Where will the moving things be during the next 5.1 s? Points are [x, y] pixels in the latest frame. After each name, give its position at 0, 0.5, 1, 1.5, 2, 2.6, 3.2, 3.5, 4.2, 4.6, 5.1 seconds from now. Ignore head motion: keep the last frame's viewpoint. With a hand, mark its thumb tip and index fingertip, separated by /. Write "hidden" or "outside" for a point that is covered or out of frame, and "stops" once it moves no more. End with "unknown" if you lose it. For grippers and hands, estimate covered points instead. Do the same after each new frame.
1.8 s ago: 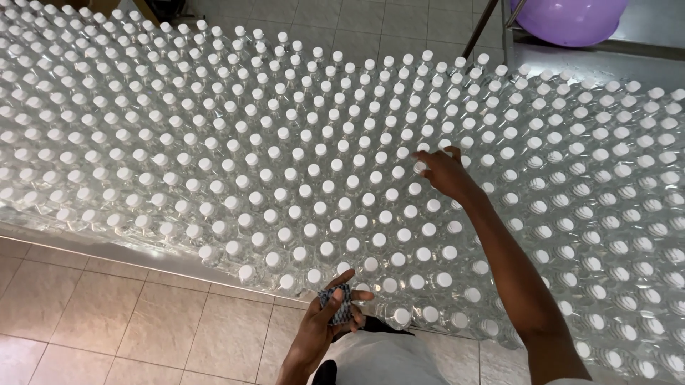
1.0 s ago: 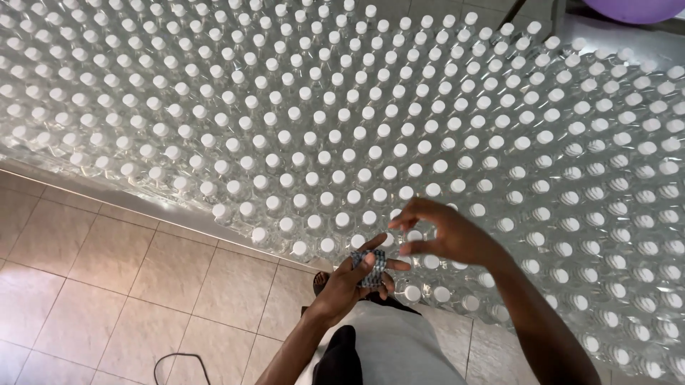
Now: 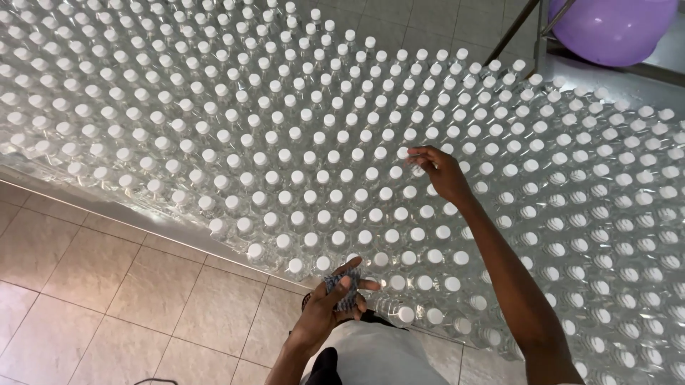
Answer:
bundle of striped plastic cap seals: [342, 289] [335, 292] [338, 288] [335, 288] [335, 291] [336, 291] [356, 285] [375, 291] [362, 289] [344, 290] [347, 289]
clear striped cap seal: hidden hidden hidden hidden hidden hidden hidden [381, 275] [434, 189] [434, 184] [433, 189]
left hand: [348, 277]/[360, 260] [338, 278]/[351, 260] [344, 276]/[356, 260] [339, 277]/[353, 260] [338, 279]/[353, 262] [344, 278]/[357, 262] [360, 272]/[373, 252] [381, 281]/[394, 276] [370, 273]/[382, 262] [351, 275]/[364, 260] [354, 275]/[371, 262]
right hand: [421, 158]/[409, 151] [420, 155]/[412, 150] [421, 175]/[423, 174] [432, 176]/[413, 157] [423, 178]/[408, 169] [422, 180]/[407, 171] [391, 258]/[383, 235] [384, 290]/[379, 267] [441, 186]/[428, 178] [436, 180]/[427, 176] [431, 196]/[435, 192]

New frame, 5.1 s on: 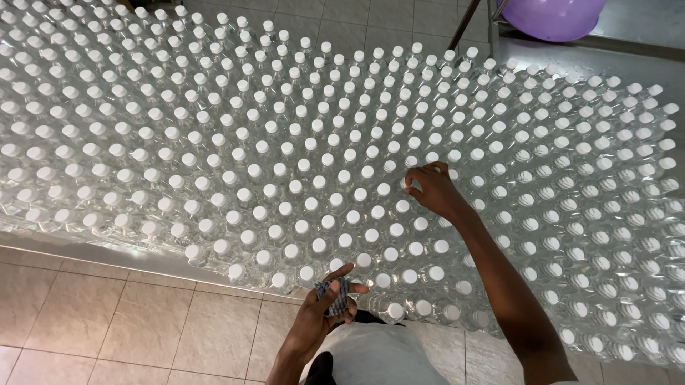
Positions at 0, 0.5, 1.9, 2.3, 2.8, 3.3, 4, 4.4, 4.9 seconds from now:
bundle of striped plastic cap seals: [333, 296] [341, 292] [338, 290] [340, 292] [335, 292] [340, 291] [338, 292] [336, 293] [347, 289]
clear striped cap seal: [408, 184] [404, 204] hidden hidden hidden hidden hidden hidden hidden
clear striped cap seal: hidden hidden [426, 200] [429, 186] [426, 198] [425, 200] [426, 202] [426, 200] hidden
right hand: [407, 190]/[410, 186] [402, 206]/[401, 183] [432, 203]/[427, 202] [431, 183]/[429, 176] [432, 193]/[421, 189] [422, 200]/[426, 193] [427, 207]/[431, 205] [429, 210]/[418, 193] [417, 213]/[415, 207]

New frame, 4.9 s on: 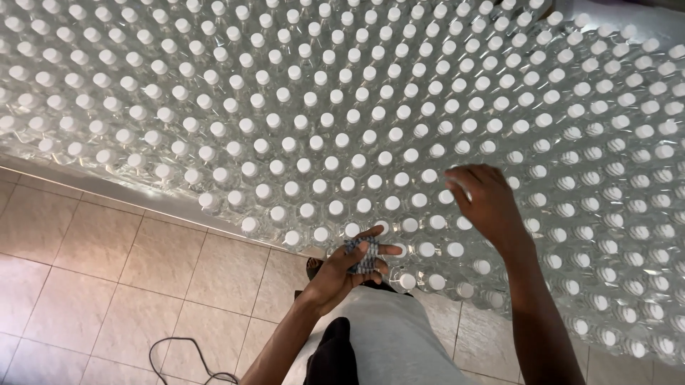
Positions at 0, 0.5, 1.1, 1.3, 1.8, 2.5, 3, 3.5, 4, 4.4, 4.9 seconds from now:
bundle of striped plastic cap seals: [363, 256] [380, 271] [369, 263] [360, 262] [358, 263] [361, 262] [369, 259] [381, 268] [369, 263] [364, 266] [365, 269]
clear striped cap seal: hidden [389, 254] [433, 174] [430, 170] [432, 174] [430, 176] hidden hidden hidden hidden hidden
clear striped cap seal: hidden hidden hidden hidden hidden hidden hidden [392, 248] [449, 189] [448, 195] [446, 195]
left hand: [364, 241]/[383, 229] [390, 261]/[406, 255] [377, 250]/[391, 236] [367, 250]/[383, 235] [364, 250]/[380, 234] [368, 251]/[384, 237] [371, 246]/[388, 234] [391, 255]/[406, 242] [377, 250]/[391, 237] [371, 252]/[385, 239] [372, 256]/[387, 245]
right hand: [447, 184]/[445, 177] [393, 268]/[392, 242] [438, 171]/[429, 163] [430, 164]/[421, 161] [434, 179]/[435, 175] [433, 185]/[429, 166] [410, 228]/[410, 206] [394, 257]/[393, 239] [452, 188]/[443, 176] [446, 202]/[446, 195] [443, 205]/[446, 181]

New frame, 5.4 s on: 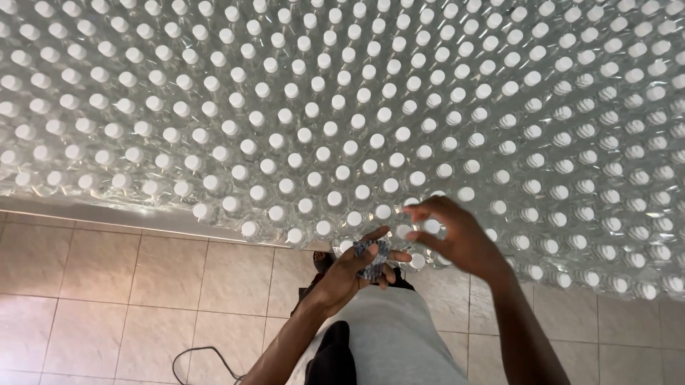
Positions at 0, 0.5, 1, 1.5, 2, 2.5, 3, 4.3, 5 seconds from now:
bundle of striped plastic cap seals: [371, 260] [375, 282] [367, 272] [382, 271] [395, 273] [412, 290] [431, 296] [368, 304] [365, 297]
clear striped cap seal: hidden [389, 263] [473, 184] [471, 193] [474, 195] [467, 191] hidden hidden hidden
left hand: [373, 245]/[388, 229] [387, 269]/[404, 273] [373, 258]/[389, 241] [385, 256]/[398, 239] [400, 259]/[410, 239] [416, 278]/[424, 256] [431, 279]/[442, 260] [372, 290]/[389, 270] [368, 283]/[386, 268]
right hand: [407, 240]/[406, 212] [394, 274]/[393, 254] [474, 183]/[470, 173] [467, 191]/[470, 189] [476, 200]/[475, 199] [465, 202]/[473, 192] [473, 234]/[482, 219] [468, 216]/[461, 207] [468, 210]/[461, 202]

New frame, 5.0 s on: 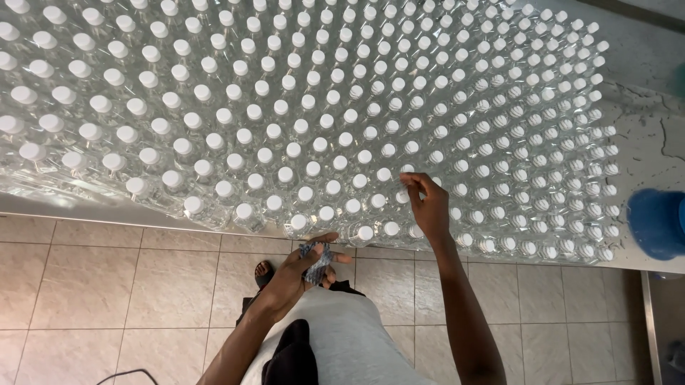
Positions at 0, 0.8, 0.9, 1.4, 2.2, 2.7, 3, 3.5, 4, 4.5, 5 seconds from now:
bundle of striped plastic cap seals: [317, 262] [318, 262] [318, 263] [324, 263] [342, 266] [333, 264] [317, 261] [301, 259] [306, 256] [325, 252] [340, 264]
clear striped cap seal: hidden hidden hidden hidden [349, 251] [359, 213] [371, 146] [364, 157] [364, 156] hidden hidden
left hand: [320, 245]/[337, 235] [322, 246]/[338, 236] [323, 245]/[339, 236] [324, 246]/[344, 238] [353, 256]/[367, 246] [337, 252]/[347, 233] [314, 250]/[327, 229] [298, 248]/[314, 230] [304, 244]/[320, 231] [326, 248]/[345, 245] [350, 261]/[365, 265]
right hand: [410, 182]/[404, 175] [404, 204]/[406, 199] [403, 204]/[408, 193] [403, 203]/[397, 188] [351, 268]/[347, 242] [360, 223]/[354, 203] [368, 142]/[366, 138] [363, 161]/[369, 153] [365, 164]/[358, 151] [338, 257]/[331, 228] [356, 261]/[355, 233]

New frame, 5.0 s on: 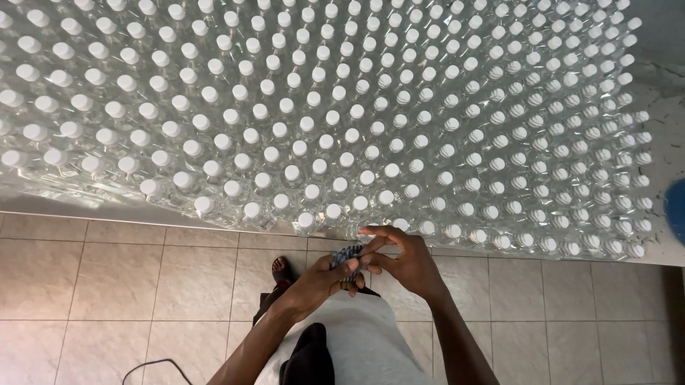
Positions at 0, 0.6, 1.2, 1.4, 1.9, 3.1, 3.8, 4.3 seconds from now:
bundle of striped plastic cap seals: [347, 262] [336, 261] [321, 255] [320, 255] [324, 256] [339, 260] [329, 255] [329, 253]
clear striped cap seal: [362, 243] [353, 231] [389, 164] [392, 167] [394, 169] hidden hidden hidden
clear striped cap seal: hidden hidden hidden hidden hidden [348, 245] [389, 184] [389, 195]
left hand: [357, 260]/[372, 263] [338, 256]/[358, 255] [324, 250]/[342, 236] [321, 250]/[340, 237] [325, 250]/[343, 239] [346, 256]/[362, 257] [335, 251]/[350, 239] [333, 248]/[349, 237]
right hand: [363, 259]/[361, 231] [355, 237]/[352, 222] [387, 158]/[380, 153] [397, 165]/[387, 159] [392, 179]/[397, 173] [347, 261]/[346, 238] [389, 185]/[385, 174] [389, 204]/[394, 201]

